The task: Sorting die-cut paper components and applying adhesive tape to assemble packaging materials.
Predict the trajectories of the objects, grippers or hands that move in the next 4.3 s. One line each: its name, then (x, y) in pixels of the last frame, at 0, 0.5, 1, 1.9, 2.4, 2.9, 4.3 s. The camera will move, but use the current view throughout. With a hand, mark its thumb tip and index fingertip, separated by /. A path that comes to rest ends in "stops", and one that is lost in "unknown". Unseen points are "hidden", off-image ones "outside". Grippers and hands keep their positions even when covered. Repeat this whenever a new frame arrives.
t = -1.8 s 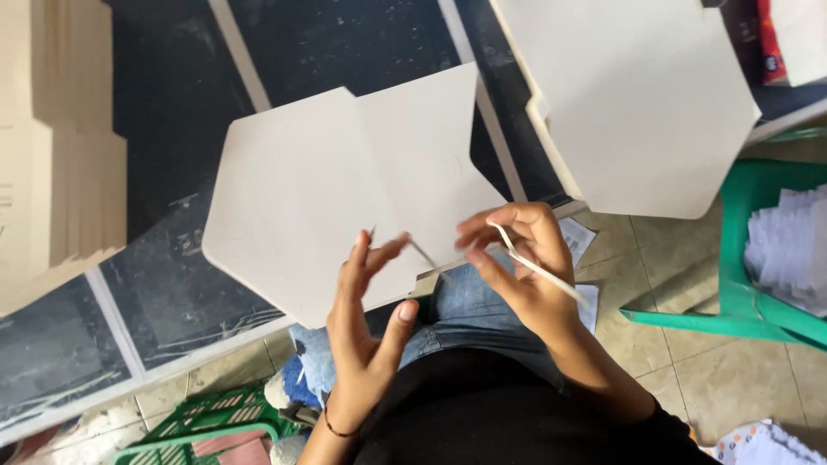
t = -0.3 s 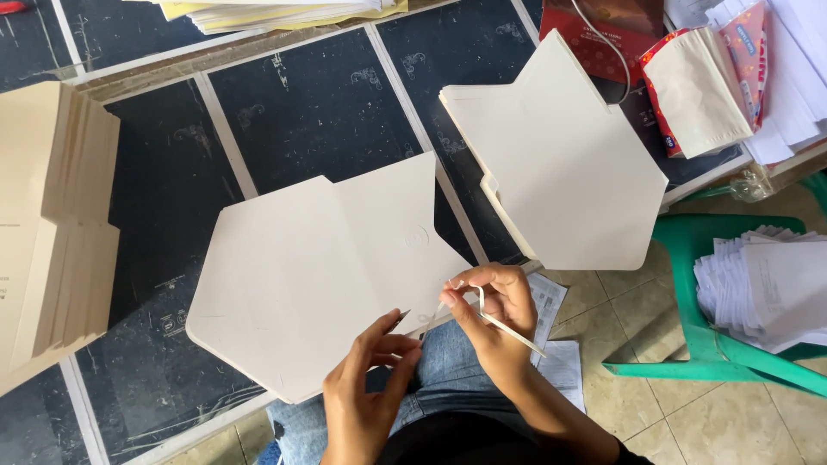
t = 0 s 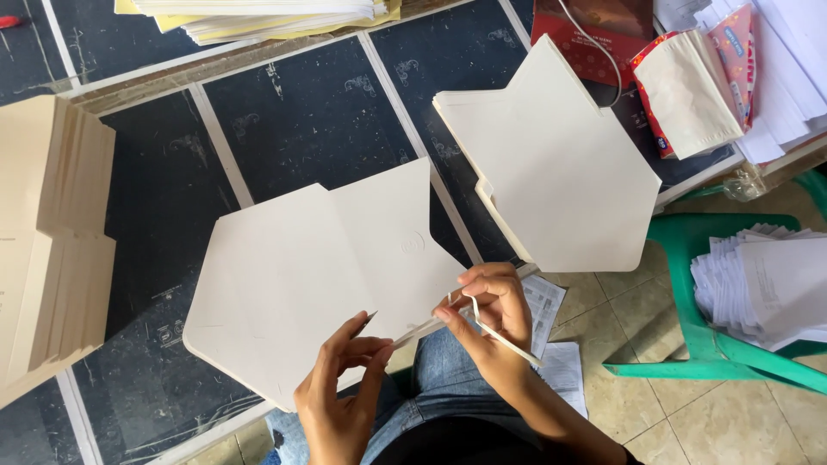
thin white tape roll: (507, 342) (538, 343) (568, 334) (513, 375) (509, 312) (477, 326) (479, 345)
small metal cutter blade: (370, 318) (402, 322) (405, 324) (409, 329) (148, 342) (111, 373) (305, 312)
stack of white die-cut paper sheets: (323, 282) (323, 282) (323, 282) (323, 282) (319, 283) (287, 305) (285, 298)
left hand: (386, 349)/(364, 317) (417, 352)/(404, 318) (449, 354)/(480, 332) (397, 351)/(386, 327) (201, 358)/(138, 339) (159, 385)/(104, 366) (364, 366)/(299, 310)
right hand: (441, 313)/(464, 296) (480, 315)/(495, 293) (515, 304)/(518, 280) (447, 335)/(455, 334) (504, 290)/(491, 269) (480, 305)/(456, 283) (418, 328)/(423, 317)

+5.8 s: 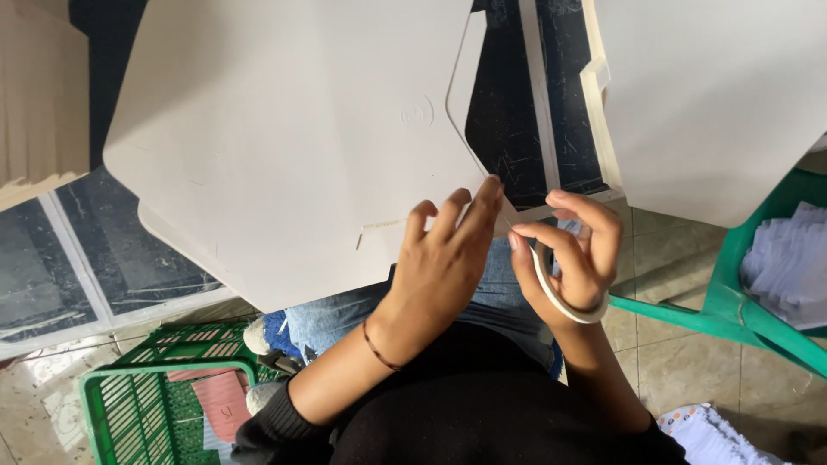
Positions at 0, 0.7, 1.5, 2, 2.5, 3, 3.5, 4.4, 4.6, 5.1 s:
thin white tape roll: (569, 292) (483, 286) (616, 257) (586, 243) (546, 227) (505, 253) (455, 257) (572, 219) (584, 224) (547, 241)
small metal cutter blade: (499, 191) (365, 187) (456, 200) (393, 170) (448, 181) (350, 143) (337, 155) (479, 147) (415, 168) (475, 178)
left hand: (466, 227)/(497, 189) (392, 259)/(359, 182) (448, 252)/(451, 191) (348, 207)/(390, 167) (418, 218)/(445, 176) (351, 208)/(351, 141) (363, 230)/(327, 149) (467, 210)/(476, 144) (379, 207)/(416, 162) (442, 215)/(473, 178)
right hand: (517, 229)/(517, 226) (414, 255)/(423, 247) (546, 211)/(557, 222) (521, 202)/(526, 203) (487, 182)/(493, 183) (438, 214)/(441, 207) (384, 225)/(388, 221) (506, 185)/(522, 188) (504, 180)/(522, 185) (487, 192)/(494, 198)

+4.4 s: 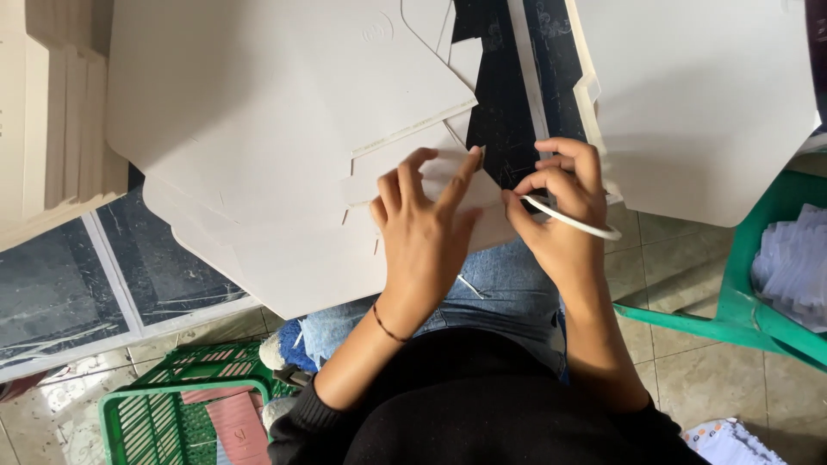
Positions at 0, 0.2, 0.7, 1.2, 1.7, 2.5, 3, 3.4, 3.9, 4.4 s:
thin white tape roll: (571, 220) (582, 222) (550, 241) (484, 286) (559, 266) (575, 247) (561, 280) (481, 279) (569, 261) (598, 252)
small metal cutter blade: (481, 156) (423, 177) (479, 185) (376, 199) (384, 204) (396, 179) (497, 202) (373, 194) (375, 196) (476, 189)
left hand: (472, 216)/(478, 153) (390, 214)/(423, 171) (449, 221)/(476, 185) (386, 261)/(372, 194) (397, 265)/(380, 199) (363, 228)/(402, 180) (459, 234)/(494, 202) (387, 263)/(369, 189) (395, 266)/(370, 192) (474, 247)/(465, 181)
right hand: (508, 190)/(523, 192) (506, 185)/(522, 188) (491, 198)/(497, 202) (419, 265)/(422, 262) (493, 235)/(508, 234) (510, 213)/(521, 213) (501, 229)/(508, 226) (412, 262)/(416, 259) (498, 233)/(509, 231) (532, 216)/(547, 225)

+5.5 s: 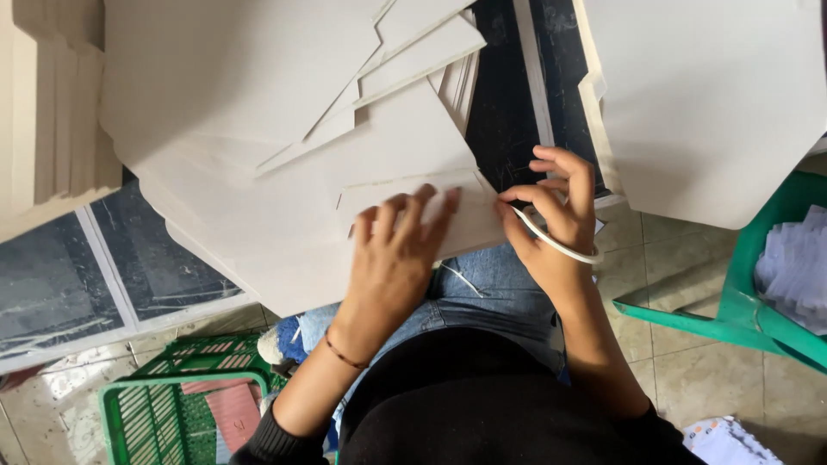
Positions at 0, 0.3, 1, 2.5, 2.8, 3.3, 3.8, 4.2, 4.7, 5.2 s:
thin white tape roll: (558, 240) (547, 273) (459, 274) (568, 232) (584, 224) (548, 226) (551, 216) (555, 253) (470, 247) (419, 257)
small metal cutter blade: (457, 199) (487, 194) (348, 174) (400, 165) (379, 149) (446, 182) (468, 176) (466, 176) (315, 142) (308, 141)
left hand: (420, 232)/(452, 192) (449, 225)/(482, 196) (377, 246)/(338, 170) (381, 222)/(393, 155) (340, 200)/(374, 145) (406, 214)/(440, 177) (440, 204)/(466, 168) (436, 205)/(462, 169) (336, 212)/(307, 138) (340, 222)/(294, 137)
right hand: (501, 200)/(507, 201) (494, 217)/(500, 219) (392, 246)/(391, 237) (500, 192)/(515, 199) (508, 177)/(523, 185) (484, 184)/(490, 184) (488, 173)/(496, 178) (502, 194)/(501, 196) (413, 222)/(411, 210) (354, 234)/(353, 222)

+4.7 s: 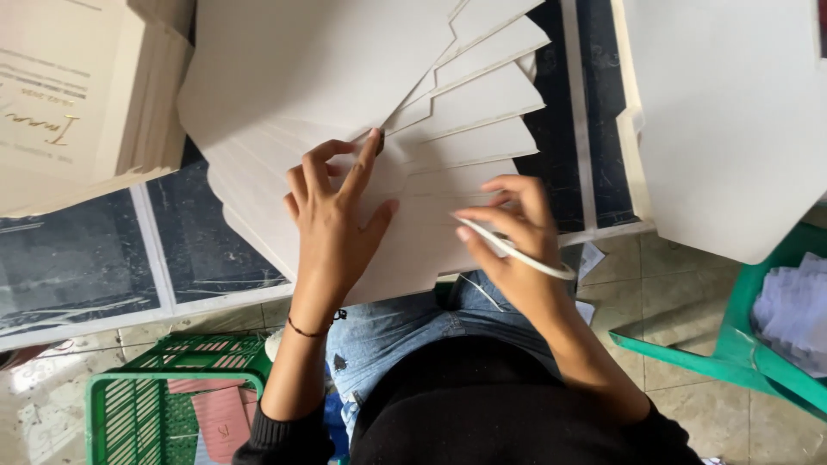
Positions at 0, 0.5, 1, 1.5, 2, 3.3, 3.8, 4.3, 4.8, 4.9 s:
thin white tape roll: (519, 253) (467, 259) (515, 265) (474, 268) (585, 254) (593, 292) (588, 241) (582, 240) (597, 217) (596, 222)
small metal cutter blade: (380, 141) (374, 139) (377, 143) (364, 140) (362, 143) (524, 208) (521, 171) (507, 123) stops
left hand: (386, 210)/(377, 136) (389, 220)/(367, 133) (385, 216)/(373, 136) (383, 220)/(358, 133) (387, 219)/(358, 134) (484, 237)/(518, 211) (473, 216)/(513, 169) (493, 194)/(498, 124) stops
right hand: (465, 225)/(466, 213) (404, 232)/(406, 220) (449, 226)/(439, 216) (409, 226)/(402, 217) (515, 217)/(532, 221) (545, 245)/(545, 247) (531, 195)/(546, 192) (524, 191)/(545, 187) (533, 187)/(559, 180) (532, 189)/(557, 181)

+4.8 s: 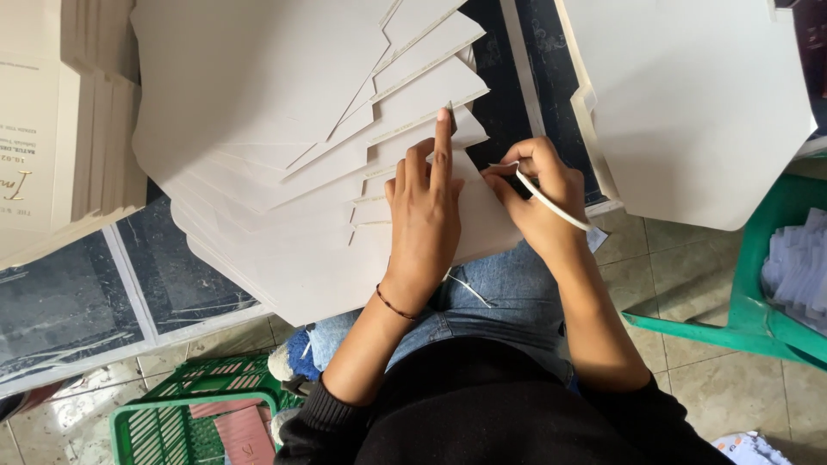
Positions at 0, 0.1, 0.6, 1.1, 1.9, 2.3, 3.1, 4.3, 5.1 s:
thin white tape roll: (552, 201) (553, 207) (545, 204) (541, 187) (547, 203) (553, 209) (547, 195) (576, 245) (592, 237)
small metal cutter blade: (451, 119) (449, 121) (457, 132) (456, 134) (450, 132) (442, 120) (434, 112) (349, 182) (387, 169)
left hand: (452, 184)/(440, 117) (453, 185)/(438, 118) (455, 178)/(447, 126) (455, 177)/(446, 128) (454, 183)/(441, 127) (469, 184)/(435, 115) (459, 191)/(416, 109) (392, 250)/(341, 179) (343, 217)/(377, 164)
right hand: (487, 179)/(508, 169) (487, 180)/(507, 170) (483, 185)/(492, 166) (489, 176)/(486, 159) (506, 177)/(517, 171) (487, 182)/(518, 176) (491, 172)/(504, 156) (503, 219)/(516, 219) (520, 196)/(535, 203)

